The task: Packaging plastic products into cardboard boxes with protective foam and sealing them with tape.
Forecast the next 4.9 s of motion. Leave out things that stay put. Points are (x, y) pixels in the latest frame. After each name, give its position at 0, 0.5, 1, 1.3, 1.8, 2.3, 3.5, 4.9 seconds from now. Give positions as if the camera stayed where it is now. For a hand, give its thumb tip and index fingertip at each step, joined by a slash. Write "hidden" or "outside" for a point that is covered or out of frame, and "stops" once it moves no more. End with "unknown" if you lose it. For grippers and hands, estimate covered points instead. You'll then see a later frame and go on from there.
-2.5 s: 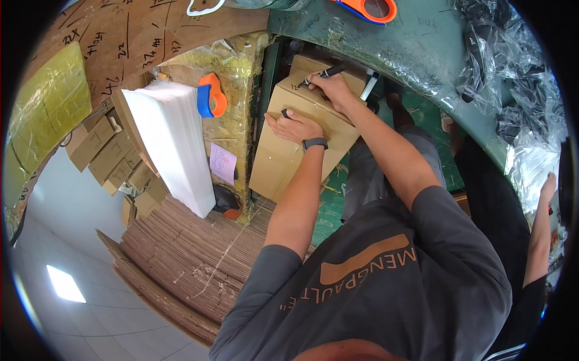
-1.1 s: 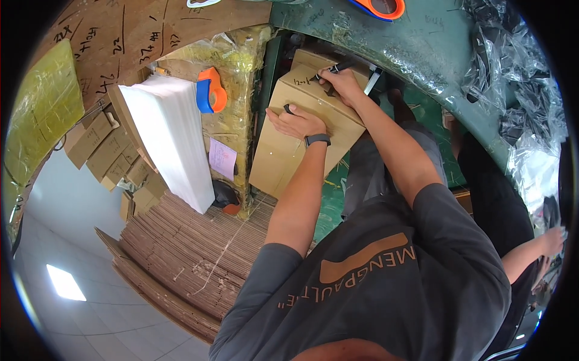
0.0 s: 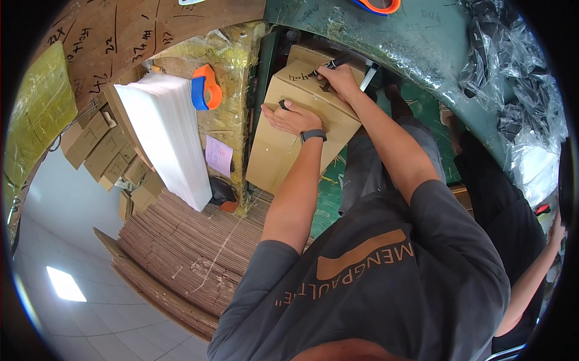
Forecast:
black marker pen: (327, 67) (333, 65) (336, 67) (342, 66) (344, 66) (348, 64) (244, 178) hidden
sealed cardboard box with handwriting: (298, 129) (298, 129) (298, 129) (298, 129) (298, 129) (298, 129) (298, 129) (357, 236)
right hand: (317, 68)/(317, 70) (319, 69)/(318, 70) (323, 68)/(324, 73) (327, 68)/(328, 73) (329, 68)/(331, 76) (334, 68)/(339, 77) (243, 190)/(251, 187) (290, 217)/(291, 192)

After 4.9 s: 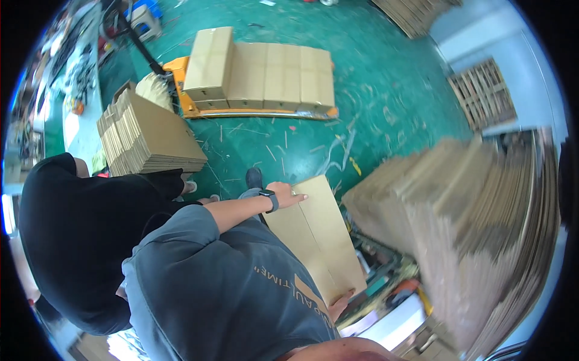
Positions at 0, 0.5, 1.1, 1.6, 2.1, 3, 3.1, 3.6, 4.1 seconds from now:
sealed cardboard box with handwriting: (317, 239) (285, 94) (241, 51) (240, 47) (234, 60) stops
left hand: (306, 196)/(284, 196) (240, 118)/(235, 132) (244, 87)/(243, 97) (248, 84)/(240, 93) (273, 134)/(269, 139) (392, 310)/(396, 318) (354, 275)/(356, 280) (314, 267)/(316, 268) (291, 255)/(286, 261)
right hand: (356, 288)/(345, 288) (341, 67)/(349, 81) (259, 49)/(279, 48) (258, 53)/(269, 51) (315, 112)/(319, 113) (199, 189)/(196, 185) (183, 167)/(180, 155) (175, 153)/(155, 146) (175, 165)/(175, 165)

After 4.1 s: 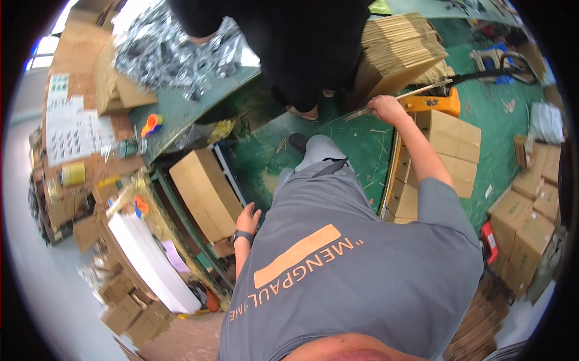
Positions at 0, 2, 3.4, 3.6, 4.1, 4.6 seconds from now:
plain folding cardboard box: (398, 97) (183, 239) (183, 218) (177, 221) (181, 220) (172, 210)
left hand: (259, 210)/(253, 202) (220, 287)/(225, 288) (204, 243)/(201, 253) (220, 251)/(218, 245) (211, 241)/(199, 261) (190, 235)/(182, 250)
right hand: (375, 109)/(373, 108) (152, 190)/(150, 192) (169, 189)/(163, 199) (168, 195)/(159, 198) (162, 229)/(161, 229) (166, 220)/(162, 224)

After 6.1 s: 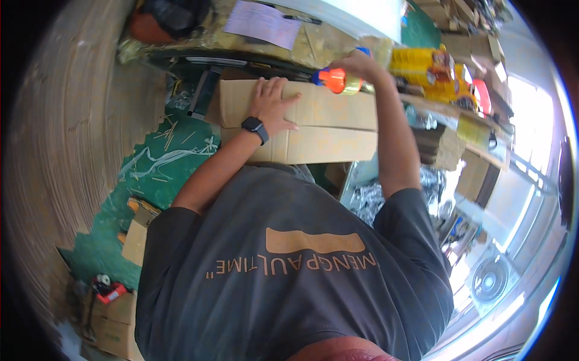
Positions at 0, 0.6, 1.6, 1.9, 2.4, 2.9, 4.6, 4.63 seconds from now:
plain folding cardboard box: (299, 122) (301, 119) (287, 113) (287, 113) (290, 111) (314, 117) (357, 140) (345, 138)
orange and blue tape dispenser: (338, 80) (312, 171) (324, 163) (277, 122) (270, 121) (363, 125) (411, 167) (411, 167)
left hand: (295, 125)/(299, 96) (291, 113)/(297, 86) (260, 161)/(258, 143) (185, 127)/(180, 119) (215, 102)/(205, 104) (213, 93)/(197, 105) (129, 161)/(148, 127) (127, 160)/(148, 130)
right hand: (331, 68)/(335, 68) (307, 176)/(313, 167) (340, 172)/(332, 165) (297, 131)/(280, 119) (281, 134)/(269, 119) (371, 135)/(364, 123) (415, 167)/(403, 147) (409, 168)/(396, 149)

